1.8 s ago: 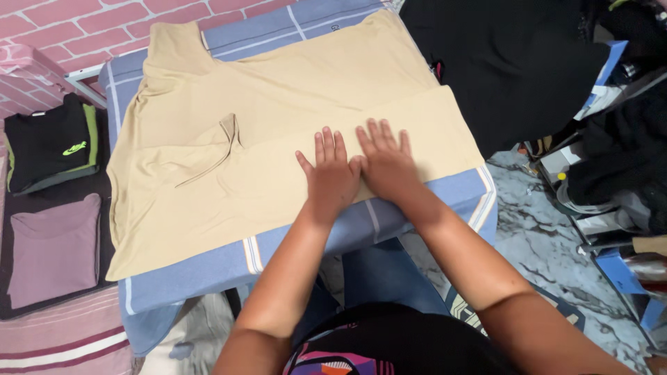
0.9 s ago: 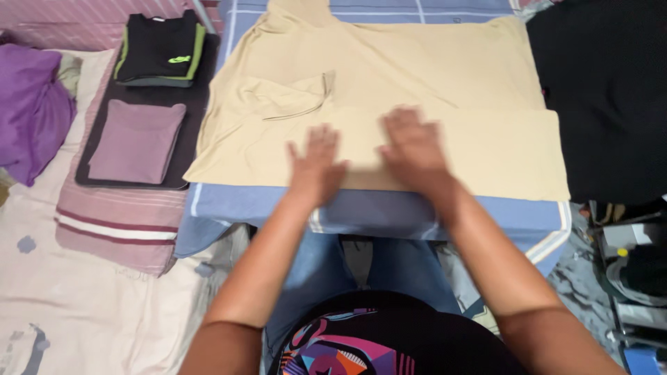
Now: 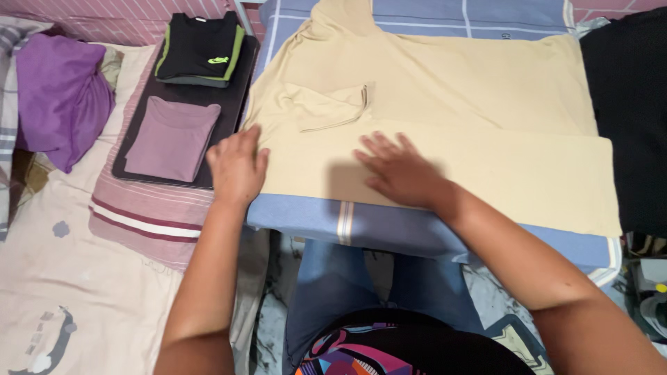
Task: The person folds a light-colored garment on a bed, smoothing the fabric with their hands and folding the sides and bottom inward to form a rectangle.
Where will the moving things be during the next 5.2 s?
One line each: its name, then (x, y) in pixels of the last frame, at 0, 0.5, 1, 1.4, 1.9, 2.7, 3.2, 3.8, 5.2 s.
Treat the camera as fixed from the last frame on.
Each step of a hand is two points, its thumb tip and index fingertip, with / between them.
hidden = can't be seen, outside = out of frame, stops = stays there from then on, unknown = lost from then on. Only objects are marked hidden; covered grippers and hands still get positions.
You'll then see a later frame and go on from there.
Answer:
left hand: (267, 154)/(259, 131) (239, 174)/(234, 182) (241, 177)/(231, 180) (233, 179)/(227, 180) (223, 177)/(223, 175) (389, 161)/(377, 122) (410, 157)/(405, 123) (417, 156)/(403, 118) (418, 156)/(400, 117)
right hand: (369, 182)/(361, 149) (291, 187)/(272, 160) (273, 188)/(255, 163) (287, 168)/(276, 139) (465, 175)/(454, 145) (439, 170)/(444, 131) (426, 158)/(436, 125) (537, 160)/(568, 134) (551, 156)/(586, 134)

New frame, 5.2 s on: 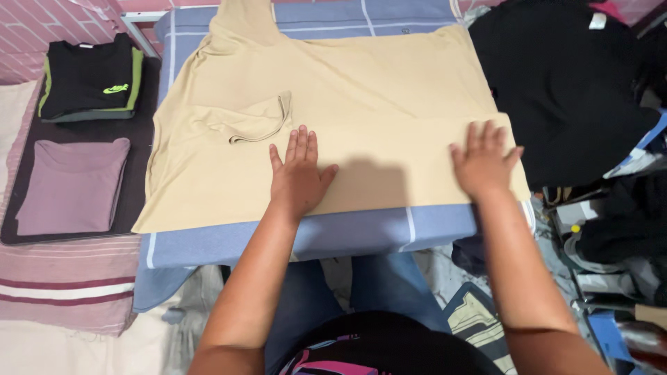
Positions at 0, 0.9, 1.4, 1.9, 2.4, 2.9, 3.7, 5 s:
beige T-shirt: (328, 118) (328, 118) (328, 118) (328, 118) (328, 118) (328, 118) (330, 128) (341, 131)
left hand: (335, 167)/(309, 132) (330, 164)/(302, 134) (343, 163)/(311, 127) (273, 167)/(234, 145) (329, 181)/(310, 144) (226, 180)/(195, 152) (168, 144)/(157, 145) (171, 148)/(159, 147)
right hand: (450, 143)/(473, 118) (422, 146)/(436, 116) (388, 149)/(393, 118) (430, 150)/(445, 121) (370, 169)/(368, 137) (427, 156)/(437, 127) (263, 213)/(244, 182) (177, 233)/(156, 201)

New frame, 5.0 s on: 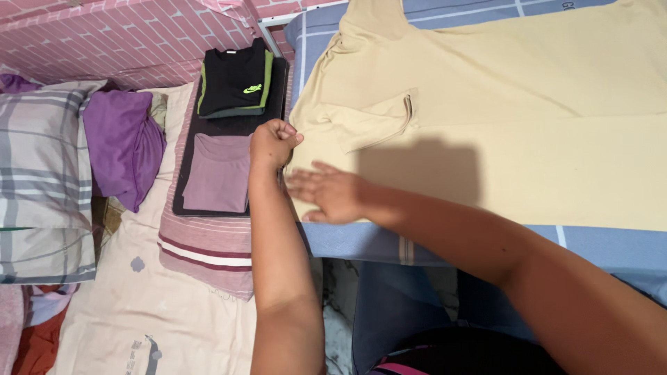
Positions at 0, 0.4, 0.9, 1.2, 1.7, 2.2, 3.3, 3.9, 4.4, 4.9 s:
beige T-shirt: (474, 123) (474, 122) (474, 122) (472, 122) (471, 120) (464, 113) stops
left hand: (301, 137)/(292, 135) (301, 134)/(292, 134) (299, 134)/(291, 135) (298, 135)/(290, 136) (296, 132)/(295, 131) (356, 163)/(347, 155) (351, 155)/(346, 156) (521, 188)/(513, 131) (505, 170)/(477, 114) (443, 172)/(413, 127)
right hand: (305, 216)/(289, 185) (303, 194)/(297, 160) (312, 193)/(296, 169) (363, 196)/(345, 167) (361, 204)/(345, 165) (425, 190)/(414, 152) (540, 170)/(540, 128) (645, 132)/outside (638, 133)/outside (454, 178)/(456, 138)

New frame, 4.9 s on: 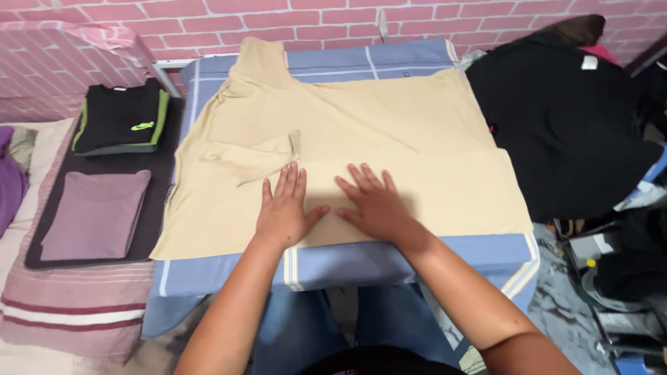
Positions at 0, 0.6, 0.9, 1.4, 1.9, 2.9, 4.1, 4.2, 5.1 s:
left hand: (328, 209)/(300, 169) (286, 203)/(253, 177) (325, 210)/(301, 175) (312, 201)/(282, 170) (314, 201)/(283, 170) (321, 207)/(290, 173) (412, 248)/(416, 201) (377, 246)/(384, 205) (177, 257)/(199, 227)
right hand: (336, 214)/(337, 179) (442, 180)/(459, 153) (334, 219)/(334, 182) (422, 181)/(435, 152) (403, 201)/(416, 167) (432, 192)/(444, 161) (470, 175)/(490, 150) (468, 192)/(483, 162) (506, 221)/(479, 197)

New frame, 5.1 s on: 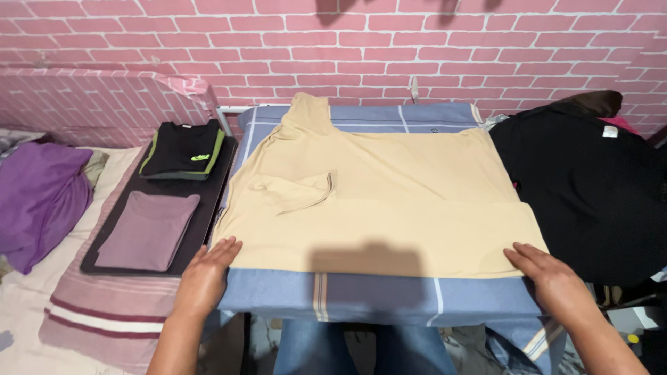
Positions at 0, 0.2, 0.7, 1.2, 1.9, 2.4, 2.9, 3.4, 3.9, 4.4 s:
beige T-shirt: (373, 199) (371, 197) (370, 217) (373, 215) (373, 215) (374, 219) (371, 222) (372, 217) stops
left hand: (215, 267)/(238, 242) (208, 268)/(233, 242) (186, 294)/(213, 265) (269, 280)/(270, 259) (303, 256)/(300, 252) (278, 219)/(268, 187) (270, 186)/(276, 181) (259, 158)/(255, 158) (264, 161)/(264, 144) (285, 189)/(280, 176)
right hand: (534, 277)/(507, 249) (543, 274)/(518, 253) (571, 297)/(544, 274) (476, 276)/(465, 252) (334, 265)/(320, 244) (311, 231)/(299, 209) (320, 182)/(332, 157) (319, 178)/(322, 162) (297, 192)/(299, 168) (285, 184)/(296, 161)

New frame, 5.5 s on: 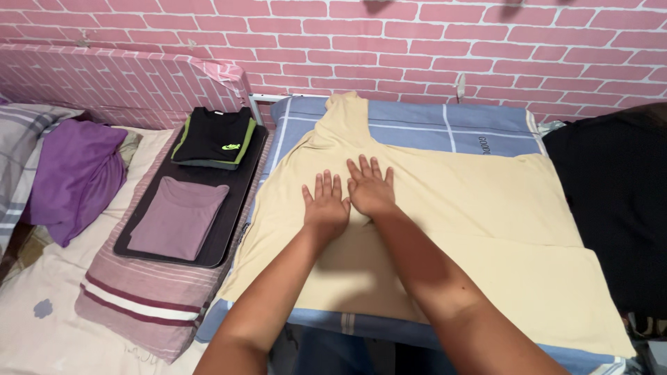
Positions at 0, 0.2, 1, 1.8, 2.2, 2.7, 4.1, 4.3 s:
left hand: (347, 199)/(335, 176) (337, 173)/(324, 151) (350, 179)/(335, 152) (341, 207)/(311, 175) (339, 183)/(310, 157) (350, 183)/(315, 156) (357, 163)/(314, 145) (336, 167)/(307, 145)
right hand: (350, 181)/(350, 159) (355, 181)/(358, 160) (389, 166)/(389, 147) (386, 166)/(384, 148) (386, 169)/(383, 151) stops

